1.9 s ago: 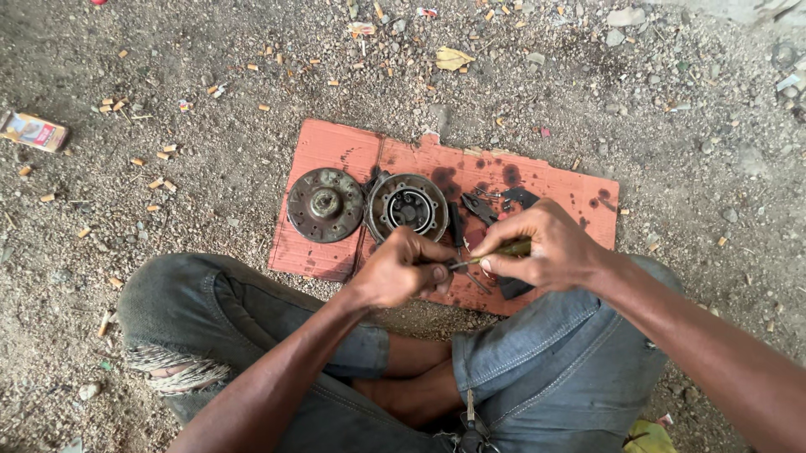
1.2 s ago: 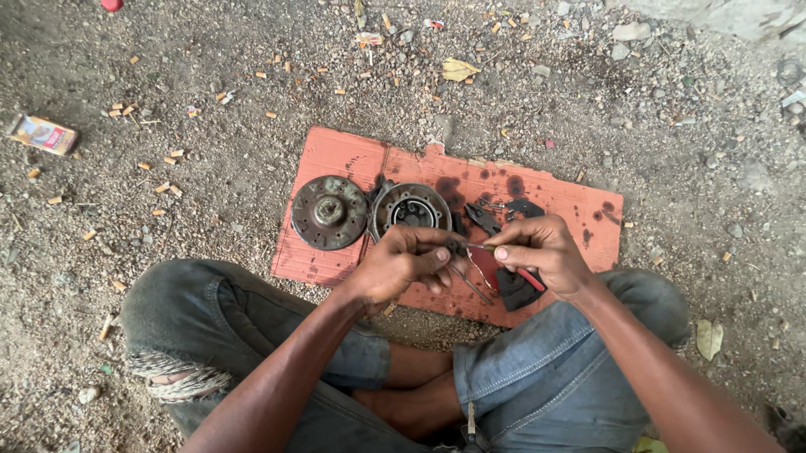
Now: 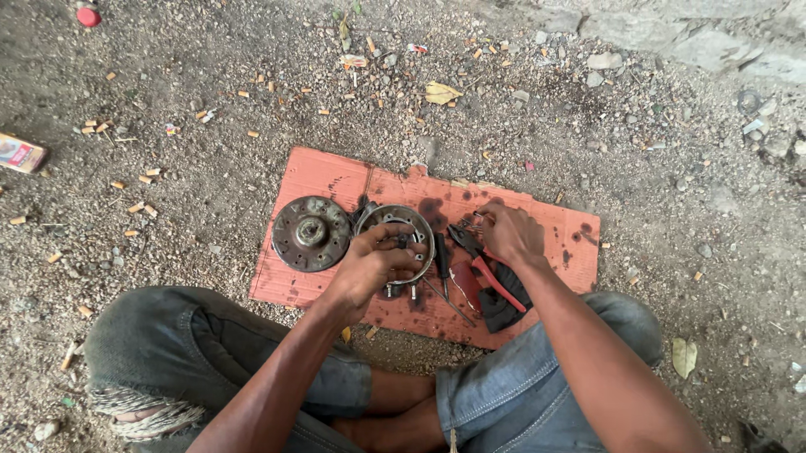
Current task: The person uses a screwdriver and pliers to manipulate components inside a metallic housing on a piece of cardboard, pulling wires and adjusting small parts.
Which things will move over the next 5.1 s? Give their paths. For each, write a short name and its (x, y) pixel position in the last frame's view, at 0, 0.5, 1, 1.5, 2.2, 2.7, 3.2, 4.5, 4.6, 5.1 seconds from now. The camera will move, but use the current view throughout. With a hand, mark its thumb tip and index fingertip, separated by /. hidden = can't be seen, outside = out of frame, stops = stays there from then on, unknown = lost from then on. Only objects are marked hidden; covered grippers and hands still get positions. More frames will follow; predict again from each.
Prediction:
yellow-handled screwdriver: (471, 249) (463, 269) (455, 290) (448, 294) stops
black rag: (502, 302) (502, 302) (502, 302) (502, 302) (507, 282) (457, 268) (421, 289) (533, 288) (513, 296) (493, 299)
small dark metal part: (402, 243) (405, 244) (411, 248) (408, 247) (380, 263) (426, 254) hidden (415, 239) (409, 241) (415, 249)
left hand: (411, 262)/(413, 234) (406, 264)/(414, 232) (407, 255)/(423, 232) (395, 251)/(420, 224) (375, 286)/(374, 303) (419, 255)/(425, 286) (421, 294)/(427, 293) (406, 242)/(417, 252) (407, 237)/(417, 257) (409, 244)/(427, 257)
right hand: (488, 220)/(480, 212) (483, 227)/(481, 220) (466, 275)/(461, 262) (507, 303)/(505, 297) (500, 317)/(507, 309) (501, 263)/(499, 260) (457, 239)/(463, 242) (545, 238)/(561, 225) (522, 249)/(534, 237) (472, 318)/(473, 293)

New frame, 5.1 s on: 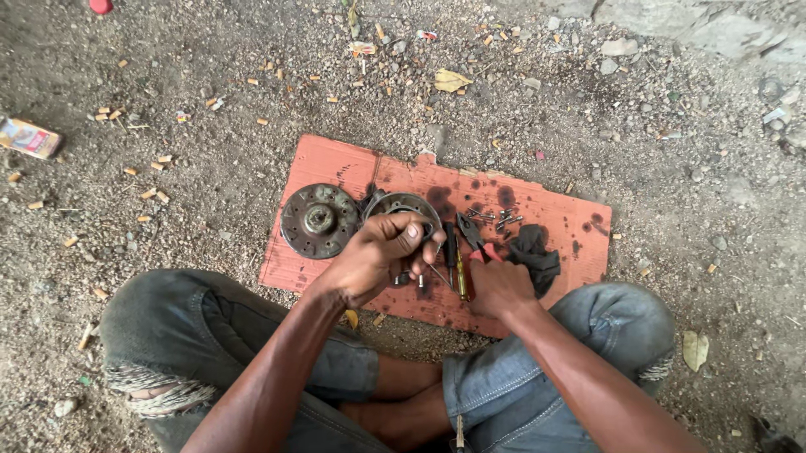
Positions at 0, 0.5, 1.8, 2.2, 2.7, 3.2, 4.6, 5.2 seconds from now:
red-handled pliers: (477, 245) (474, 251) (494, 238) (485, 241) (477, 246) (479, 243) (485, 252) (480, 259)
small dark metal part: (426, 232) (429, 242) (431, 239) (430, 239) (431, 241) (431, 243) (436, 252) (433, 242)
left hand: (419, 226)/(437, 240) (425, 236)/(437, 258) (423, 233)/(428, 255) (425, 234)/(426, 259) (423, 238)/(424, 260) (421, 243)/(425, 260) (422, 252)/(432, 260) (421, 243)/(433, 254)
right hand: (478, 305)/(479, 280) (478, 273)/(496, 252) (558, 250)/(528, 233) (560, 252)/(529, 235) (546, 256)/(523, 242) (558, 235)/(520, 223) (561, 253)/(530, 247) (547, 263)/(535, 246)

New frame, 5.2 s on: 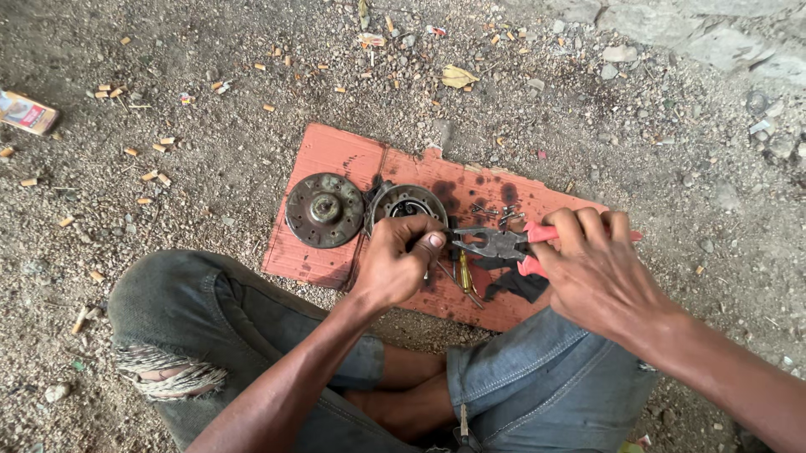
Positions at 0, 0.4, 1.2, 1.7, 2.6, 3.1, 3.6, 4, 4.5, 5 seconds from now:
red-handled pliers: (519, 245) (518, 246) (543, 226) (516, 245) (504, 249) (540, 237) (531, 240) (530, 241) (525, 238) (532, 225)
small dark metal part: (447, 235) (446, 238) (442, 228) (440, 232) (436, 234) (455, 246) (453, 253) (452, 258) (448, 249) (448, 230)
left hand: (435, 236)/(446, 247) (435, 237)/(446, 250) (434, 226)/(446, 240) (434, 224)/(435, 250) (431, 219)/(433, 243) (445, 241)/(460, 251) (445, 248)/(453, 255) (445, 252)/(449, 265) (427, 253)/(441, 255) (440, 244)/(450, 213)
right hand: (555, 260)/(543, 244) (562, 261)/(543, 246) (558, 256)/(557, 248) (550, 273)/(541, 261) (541, 275)/(520, 263) (583, 253)/(566, 243) (591, 251)/(555, 234) (580, 250)/(563, 235) (567, 237)/(564, 221) (581, 236)/(570, 227)

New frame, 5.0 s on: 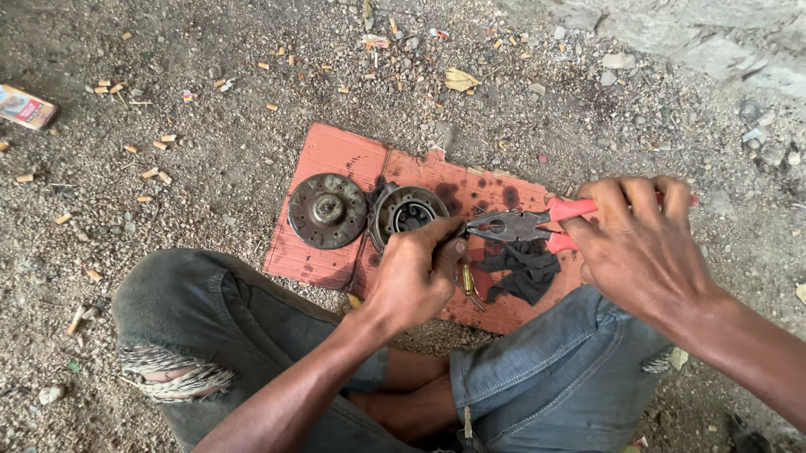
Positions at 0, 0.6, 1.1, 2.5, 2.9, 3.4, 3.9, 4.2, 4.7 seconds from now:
red-handled pliers: (542, 225) (535, 220) (531, 217) (554, 200) (532, 214) (530, 207) (527, 210) (527, 211) (523, 216)
small dark metal part: (461, 229) (456, 221) (456, 223) (450, 210) (453, 212) (451, 212) (451, 214) (452, 216) (457, 224)
left hand: (454, 243)/(462, 212) (452, 237)/(454, 215) (456, 239)/(454, 224) (443, 225)/(441, 204) (442, 229)/(444, 211) (446, 227)/(447, 210) (447, 229)/(447, 215) (444, 232)/(447, 218) (449, 241)/(452, 227)
right hand: (591, 236)/(579, 227) (586, 239)/(582, 228) (588, 231)/(575, 215) (604, 223)/(605, 214) (567, 238)/(594, 226) (576, 232)/(589, 213) (577, 235)/(592, 221) (570, 234)/(578, 214) (583, 227)/(575, 212)

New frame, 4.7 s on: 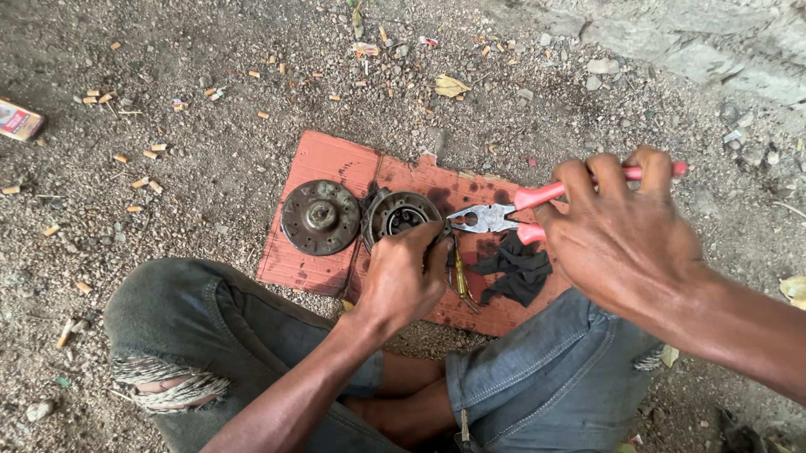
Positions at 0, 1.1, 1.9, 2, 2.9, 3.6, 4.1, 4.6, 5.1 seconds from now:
red-handled pliers: (510, 218) (528, 188) (515, 217) (516, 217) (507, 221) (506, 223) (512, 224) (512, 231) (514, 237)
small dark metal part: (446, 228) (425, 208) (439, 212) (439, 212) (440, 221) (441, 225) (446, 229) (444, 234) (442, 236)
left hand: (439, 244)/(441, 231) (425, 220)/(432, 211) (432, 227)/(432, 209) (432, 228)/(433, 208) (434, 234)/(437, 223) (433, 243)/(435, 239) (452, 242)/(450, 248) (448, 250)/(444, 254) (430, 249)/(442, 229)
right hand: (568, 227)/(561, 213) (562, 193)/(569, 193) (569, 257)/(540, 222) (566, 255)/(538, 218) (554, 228)/(557, 230) (557, 228)/(567, 235) (557, 222)/(562, 229) (557, 237)/(535, 225) (551, 240)/(538, 222)

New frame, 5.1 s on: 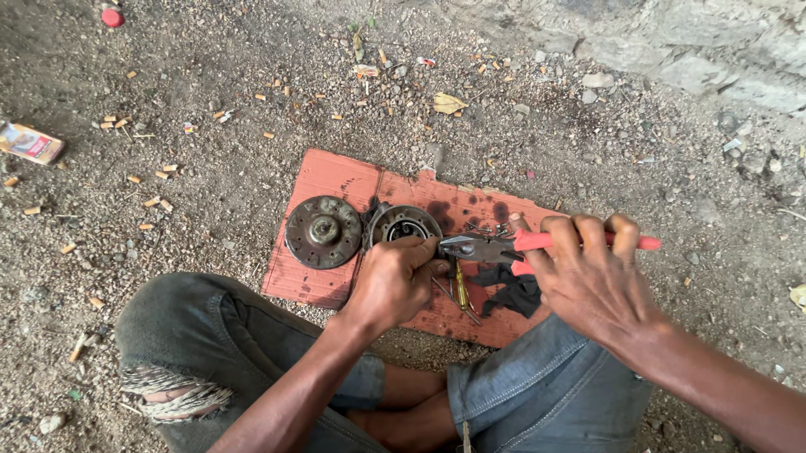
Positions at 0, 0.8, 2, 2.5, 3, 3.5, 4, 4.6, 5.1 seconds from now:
red-handled pliers: (510, 249) (510, 250) (528, 251) (522, 255) (528, 267) (520, 266) (516, 263) (510, 254) (517, 262)
small dark metal part: (440, 249) (441, 248) (440, 244) (443, 247) (455, 268) (454, 272) (448, 264) (439, 249) (440, 251)
left hand: (428, 262)/(439, 242) (432, 269)/(429, 254) (432, 246)/(441, 222) (417, 263)/(438, 227) (432, 278)/(448, 251) (431, 279)/(443, 255) (427, 277)/(443, 246) (435, 256)/(439, 231) (438, 260)/(442, 235)
right hand: (546, 253)/(534, 234) (549, 249)/(555, 244) (564, 280)/(541, 260) (550, 280)/(537, 255) (578, 279)/(584, 277) (605, 277)/(603, 284) (562, 269)/(582, 276) (548, 287)/(527, 286) (538, 291)/(519, 288)

